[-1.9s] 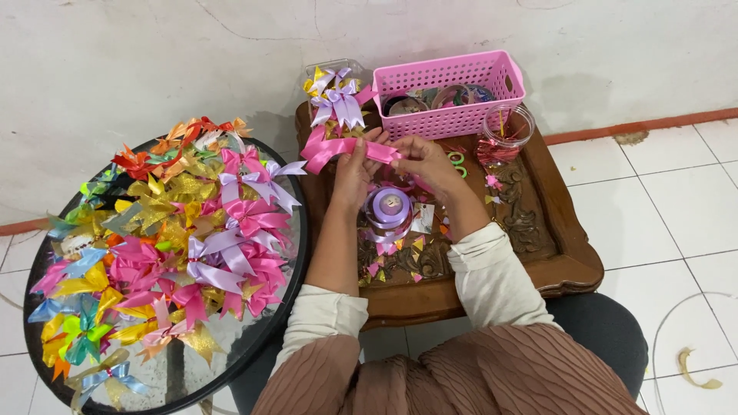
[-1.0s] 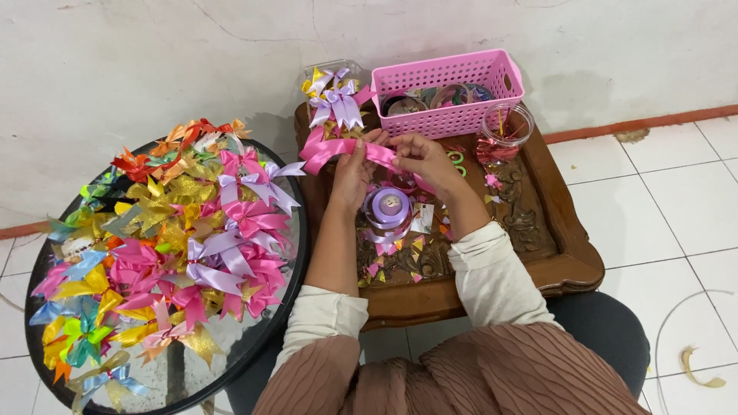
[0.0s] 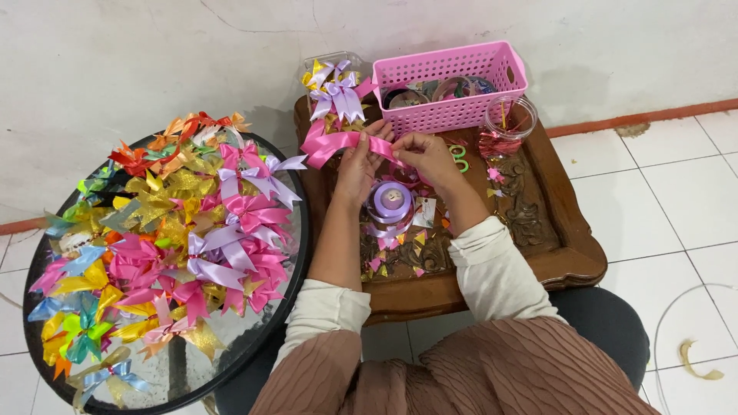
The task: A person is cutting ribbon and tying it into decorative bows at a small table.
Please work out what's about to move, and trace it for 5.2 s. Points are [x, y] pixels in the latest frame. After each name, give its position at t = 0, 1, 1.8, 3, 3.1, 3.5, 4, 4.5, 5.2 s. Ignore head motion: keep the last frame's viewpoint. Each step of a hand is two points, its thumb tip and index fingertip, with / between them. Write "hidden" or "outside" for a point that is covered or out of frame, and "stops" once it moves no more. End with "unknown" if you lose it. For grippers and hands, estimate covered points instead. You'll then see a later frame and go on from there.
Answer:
left hand: [364, 131]/[379, 119] [364, 133]/[377, 118] [361, 130]/[375, 137] [388, 140]/[382, 143] [388, 139]/[385, 144] [391, 140]/[384, 152] [386, 143]/[383, 154] [379, 140]/[378, 155] [381, 140]/[380, 154]
right hand: [392, 157]/[391, 147] [392, 153]/[390, 148] [395, 145]/[386, 142] [391, 151]/[392, 144] [391, 152]/[392, 145] [390, 150]/[393, 143] [396, 148]/[397, 139] [438, 158]/[439, 153] [436, 157]/[441, 163]

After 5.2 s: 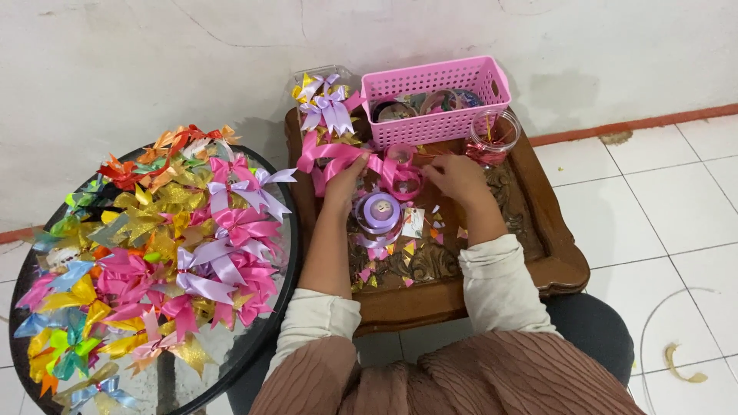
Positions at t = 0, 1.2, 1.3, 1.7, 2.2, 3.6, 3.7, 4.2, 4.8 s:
green-handled scissors: hidden [425, 178] [426, 177] [440, 154] [424, 143] [427, 134] [411, 141] [411, 142] [405, 143]
right hand: [424, 169]/[430, 175] [436, 182]/[441, 175] [435, 184]/[439, 177] [454, 159]/[457, 151] [419, 158]/[436, 146] [417, 149]/[427, 136] [400, 165]/[411, 145] stops

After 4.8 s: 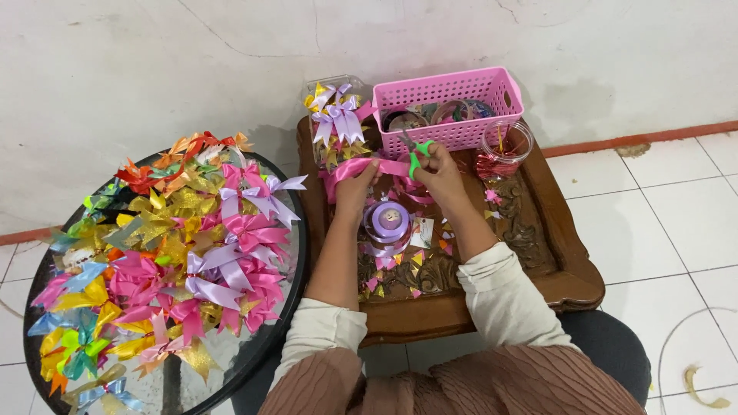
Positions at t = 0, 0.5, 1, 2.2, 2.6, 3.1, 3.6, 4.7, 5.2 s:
pink satin ribbon: [364, 166] [351, 160] [348, 157] [355, 158] [351, 165] [349, 167] [348, 167] [355, 155] [370, 170]
green-handled scissors: [416, 152] [396, 168] [385, 191] [386, 185] [384, 188] [385, 188] [386, 186] [401, 196] [433, 150]
left hand: [379, 163]/[378, 171] [364, 152]/[362, 158] [353, 152]/[354, 156] [366, 155]/[367, 161] [363, 155]/[371, 153] [362, 153]/[372, 147] [365, 159]/[374, 151] [363, 154]/[359, 157] [386, 165]/[383, 162]
right hand: [413, 173]/[422, 154] [388, 195]/[398, 189] [386, 210]/[399, 216] [381, 191]/[385, 204] [381, 198]/[383, 212] [382, 196]/[381, 217] [383, 196]/[382, 213] [395, 211]/[392, 216] [408, 167]/[419, 153]

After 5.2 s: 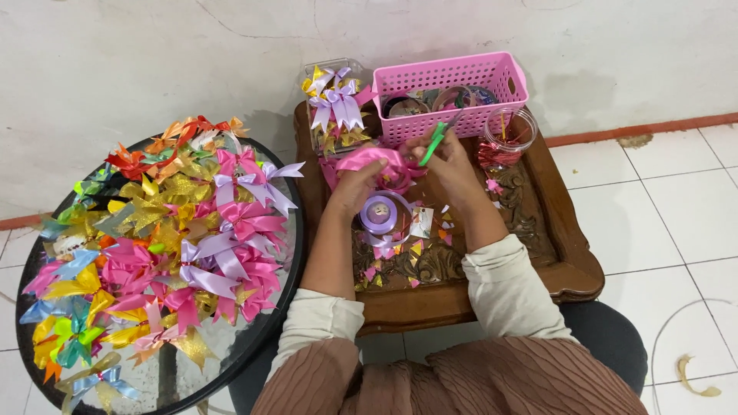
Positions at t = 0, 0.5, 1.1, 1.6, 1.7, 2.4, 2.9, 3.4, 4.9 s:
pink satin ribbon: [371, 158] [373, 159] [376, 156] [376, 164] [374, 164] [374, 159] [373, 165] [397, 168] [408, 188]
green-handled scissors: [437, 138] [420, 149] [427, 143] [413, 155] [410, 155] [418, 152] [433, 142] [420, 145] [401, 157]
left hand: [388, 154]/[385, 151] [395, 163]/[390, 156] [397, 164]/[393, 156] [415, 183]/[412, 170] [410, 188]/[403, 177] [357, 138]/[366, 123] [358, 140]/[369, 128] [408, 179]/[412, 161] [396, 151]/[401, 171]
right hand: [411, 155]/[423, 141] [400, 171]/[414, 144] [407, 160]/[424, 141] [411, 178]/[414, 152] [412, 180]/[412, 155] [423, 178]/[421, 153] [434, 164]/[445, 140] [400, 163]/[418, 145] [394, 185]/[401, 156]

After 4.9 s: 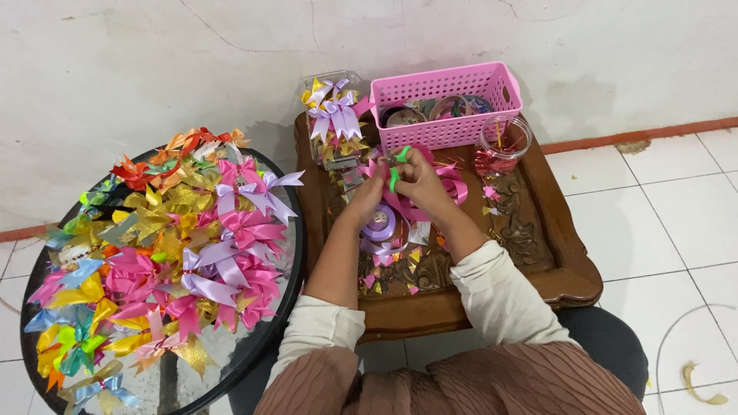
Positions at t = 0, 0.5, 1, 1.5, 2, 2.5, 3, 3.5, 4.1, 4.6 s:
green-handled scissors: [395, 164] [411, 152] [386, 170] [402, 153] [403, 153] [411, 146] [415, 146] stops
left hand: [390, 157]/[396, 177] [383, 163]/[386, 142] [373, 153]/[389, 137] [381, 158]/[383, 149] [388, 159]/[388, 152] [392, 162]/[390, 153] [399, 166]/[396, 154] [400, 164]/[399, 151] [395, 160]/[394, 153] [399, 165]/[399, 161]
right hand: [390, 191]/[396, 162] [397, 172]/[410, 150] [385, 198]/[386, 170] [397, 180]/[405, 153] [399, 176]/[408, 153] [397, 166]/[415, 145] [401, 162]/[421, 143] stops

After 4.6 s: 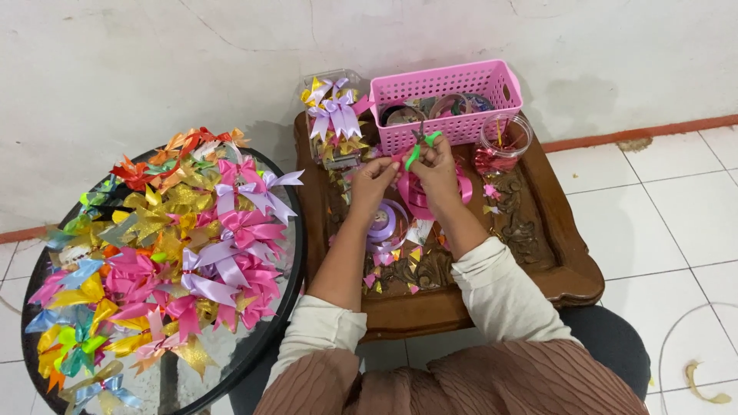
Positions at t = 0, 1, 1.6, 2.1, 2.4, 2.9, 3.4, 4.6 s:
pink satin ribbon: [409, 188] [410, 189] [411, 188] [411, 189] [410, 189] [411, 189] [411, 187] [389, 170]
green-handled scissors: [420, 143] [417, 144] [419, 143] [418, 144] [417, 144] [416, 145] [418, 144] [400, 158]
left hand: [399, 165]/[399, 162] [396, 162]/[401, 164] [400, 167]/[402, 167] [401, 168]/[402, 165] [401, 168]/[401, 166] [401, 167]/[401, 165] [403, 170]/[404, 167] [381, 156]/[381, 158]
right hand: [401, 158]/[425, 145] [399, 160]/[419, 145] [401, 161]/[421, 144] [400, 161]/[421, 143] [402, 162]/[425, 144] [400, 162]/[422, 144] [405, 162]/[424, 143] [397, 180]/[402, 156]

